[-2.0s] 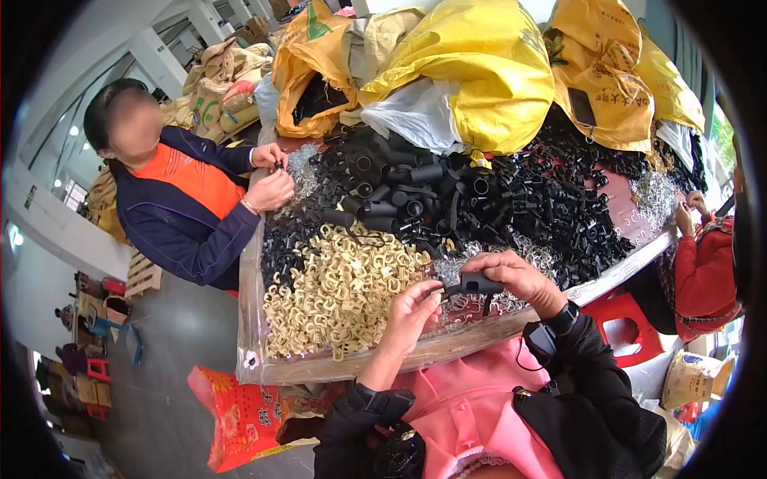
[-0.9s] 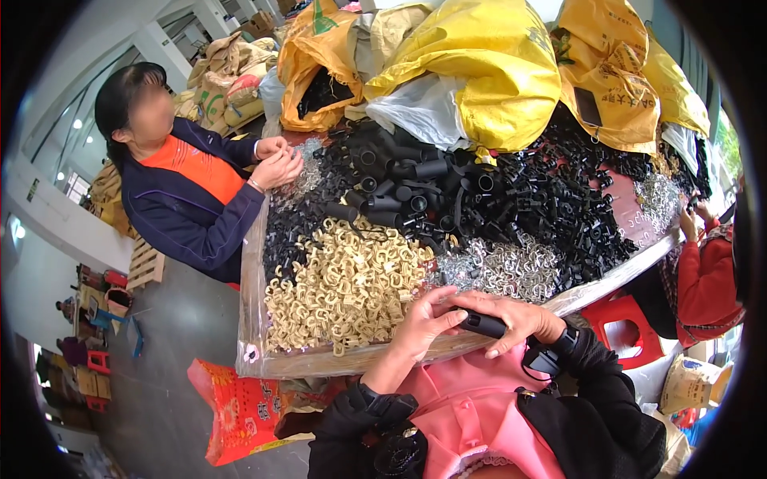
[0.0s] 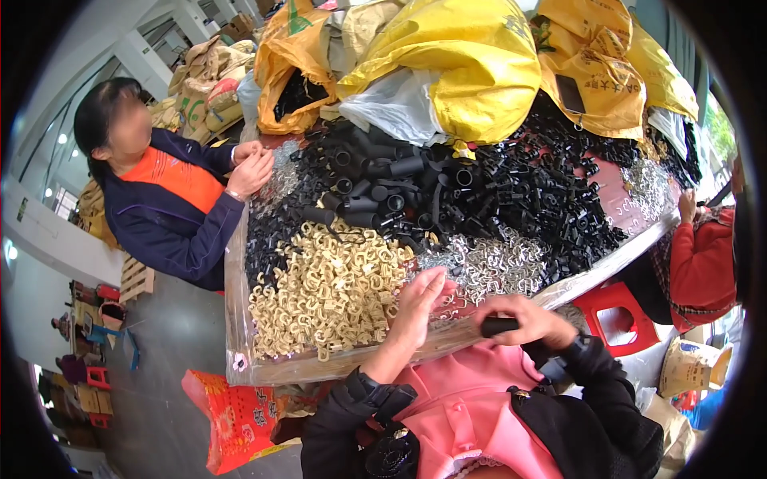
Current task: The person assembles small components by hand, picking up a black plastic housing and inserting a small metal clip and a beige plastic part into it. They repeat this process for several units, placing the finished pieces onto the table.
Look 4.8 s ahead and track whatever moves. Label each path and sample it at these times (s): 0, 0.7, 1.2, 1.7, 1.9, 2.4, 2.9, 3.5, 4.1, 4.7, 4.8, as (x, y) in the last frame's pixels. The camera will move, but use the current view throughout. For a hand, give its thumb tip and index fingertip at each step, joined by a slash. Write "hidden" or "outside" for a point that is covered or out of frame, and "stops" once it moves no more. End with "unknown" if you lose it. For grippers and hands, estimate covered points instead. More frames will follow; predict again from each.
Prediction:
small black plastic insert: hidden hidden (409, 288) (452, 300) (457, 302) (446, 295) (442, 305) (452, 297) (458, 311) (457, 302) (458, 301)
left hand: (437, 275)/(446, 270) (492, 225)/(491, 214) (399, 282)/(413, 279) (442, 301)/(450, 289) (448, 301)/(457, 290) (434, 296)/(450, 293) (425, 303)/(447, 298) (441, 305)/(450, 295) (454, 316)/(460, 307) (447, 311)/(456, 305) (448, 311)/(457, 305)
right hand: (497, 342)/(481, 323) (527, 325)/(522, 304) (469, 291)/(471, 287) (466, 293)/(464, 294) (465, 297)/(462, 296) (467, 298)/(464, 293) (460, 304)/(458, 308) (467, 311)/(464, 305) (469, 317)/(466, 313) (508, 264)/(510, 260) (506, 264)/(509, 262)

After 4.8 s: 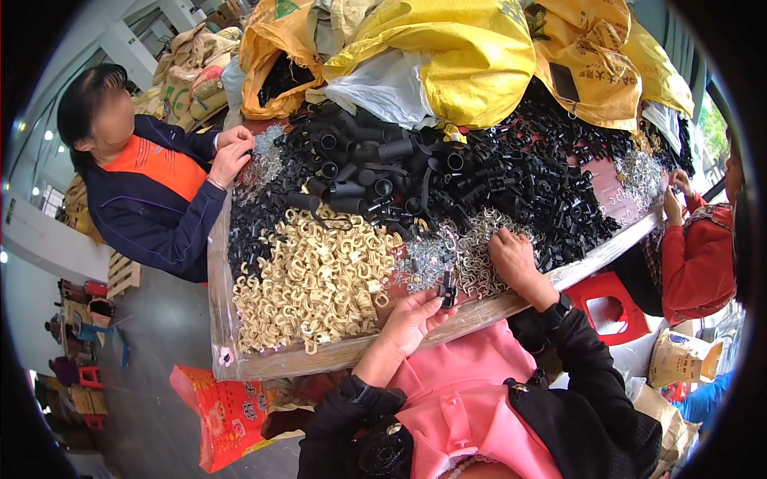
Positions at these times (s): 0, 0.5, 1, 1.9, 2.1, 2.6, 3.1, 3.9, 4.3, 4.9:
small black plastic insert: (447, 290) (448, 278) (462, 275) (450, 281) (450, 280) (455, 282) (437, 283) (405, 287) (403, 282) (422, 265)
small metal clip: hidden hidden (482, 271) (464, 282) (468, 284) hidden hidden hidden hidden hidden
beige plastic hook part: hidden hidden hidden hidden hidden hidden hidden hidden (434, 237) (437, 270)
left hand: (437, 300)/(446, 294) (437, 288)/(443, 283) (451, 285)/(460, 276) (439, 296)/(446, 280) (442, 295)/(447, 280) (447, 297)/(453, 282) (432, 298)/(436, 286) (393, 296)/(405, 289) (395, 296)/(407, 289) (416, 282)/(420, 269)
right hand: (495, 251)/(498, 248) (494, 247)/(498, 245) (489, 266)/(490, 270) (472, 282)/(470, 287) (475, 282)/(474, 285) (468, 292)/(472, 291) (449, 293)/(451, 288) (425, 251)/(429, 242) (437, 238)/(440, 239) (446, 266)/(440, 263)

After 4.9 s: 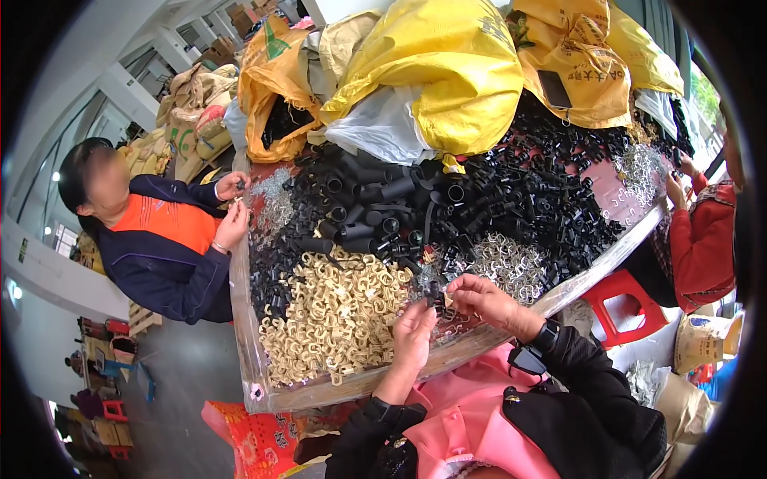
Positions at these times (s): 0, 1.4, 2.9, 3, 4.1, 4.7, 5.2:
small black plastic insert: (434, 295) (438, 311) (429, 312) (428, 313) (409, 309) (420, 335) (424, 335)
beige plastic hook part: (448, 298) (442, 320) (427, 316) (426, 316) (407, 320) (422, 337) hidden
black plastic tube housing: hidden hidden hidden hidden (477, 244) (437, 336) (442, 334)
left hand: (430, 311)/(433, 298) (435, 320)/(440, 314) (419, 317)/(428, 307) (419, 316)/(429, 307) (395, 319)/(401, 307) (423, 338)/(426, 325) (425, 334)/(429, 325)
right hand: (456, 294)/(451, 291) (447, 313)/(454, 313) (428, 319)/(426, 302) (428, 320)/(426, 304) (481, 229)/(464, 227) (423, 322)/(416, 318) (423, 308)/(416, 314)

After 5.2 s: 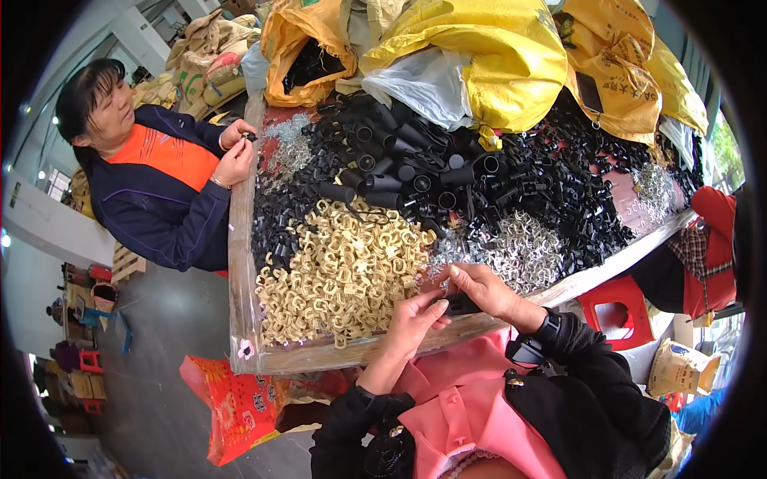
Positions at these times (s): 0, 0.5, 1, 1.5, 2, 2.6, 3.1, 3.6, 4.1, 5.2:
black plastic tube housing: (463, 304) (463, 312) (472, 315) (479, 320) hidden hidden hidden hidden hidden hidden
small black plastic insert: hidden hidden hidden hidden hidden (459, 222) (409, 281) (417, 290) (427, 297) (424, 295)
left hand: (444, 303)/(447, 294) (438, 298)/(443, 284) (435, 289)/(438, 275) (450, 288)/(455, 276) (459, 276)/(455, 260) (465, 231)/(460, 215) (412, 281)/(407, 268) (419, 290)/(421, 279) (446, 295)/(440, 291) (441, 289)/(438, 291)
right hand: (452, 273)/(439, 280) (476, 329)/(438, 298) (477, 311)/(448, 301) (485, 322)/(463, 314) (562, 334)/(563, 318) (504, 298)/(504, 285) (458, 302)/(454, 293) (460, 291)/(458, 284) (451, 285)/(451, 286) (454, 295)/(456, 287)

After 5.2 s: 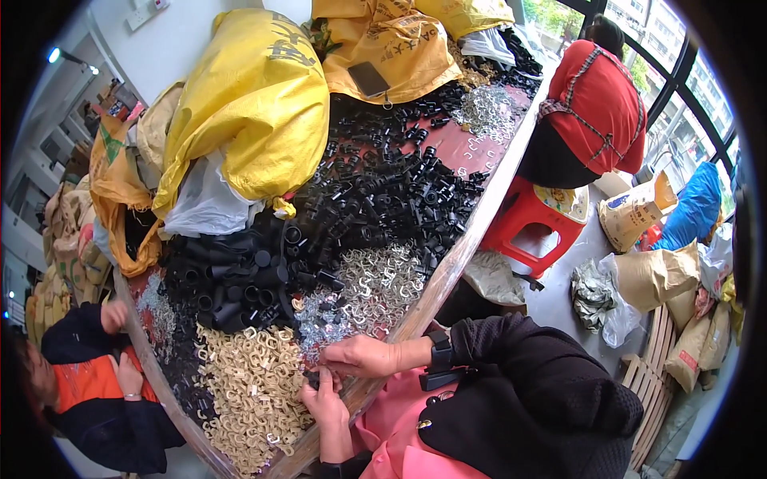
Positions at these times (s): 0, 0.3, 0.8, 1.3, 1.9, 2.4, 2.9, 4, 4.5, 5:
small black plastic insert: (314, 381) (314, 380) (325, 378) (330, 372) (345, 373) (340, 360) (332, 352) (329, 359) (336, 357) (340, 363)
left hand: (324, 367)/(324, 369) (327, 367)/(326, 370) (329, 365)/(333, 366) (324, 370)/(329, 358) (338, 374)/(341, 358) (342, 368)/(344, 351) (327, 363)/(331, 349) (324, 372)/(328, 355) (331, 371)/(333, 354) (341, 374)/(344, 361)
right hand: (335, 368)/(331, 361) (349, 347)/(345, 341) (346, 368)/(342, 364) (346, 363)/(349, 363) (358, 373)/(350, 372) (356, 369)/(349, 364) (386, 274)/(390, 273) (341, 347)/(347, 351) (345, 358)/(351, 355) (353, 370)/(353, 365)

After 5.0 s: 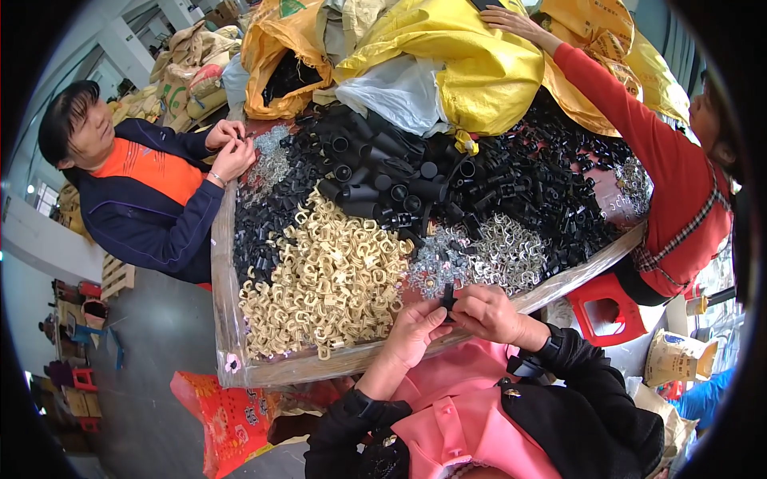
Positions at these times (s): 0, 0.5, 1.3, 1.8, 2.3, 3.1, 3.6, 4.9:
small black plastic insert: (447, 301) (417, 298) (403, 287) (414, 295) (410, 293) (406, 303) (406, 298) (413, 290)
beige plastic hook part: hidden hidden (426, 287) (430, 295) (432, 293) (407, 313) (409, 309) (418, 302)
left hand: (441, 311)/(448, 301) (413, 307)/(419, 298) (397, 297)/(402, 285) (409, 305)/(412, 288) (406, 307)/(410, 294) (404, 314)/(411, 306) (405, 311)/(410, 302) (413, 305)/(416, 295)
right hand: (455, 314)/(461, 309) (427, 273)/(426, 266) (429, 283)/(435, 284) (435, 292)/(431, 287) (437, 288)/(435, 294) (520, 389)/(512, 365) (635, 478)/outside (458, 278)/(459, 281)

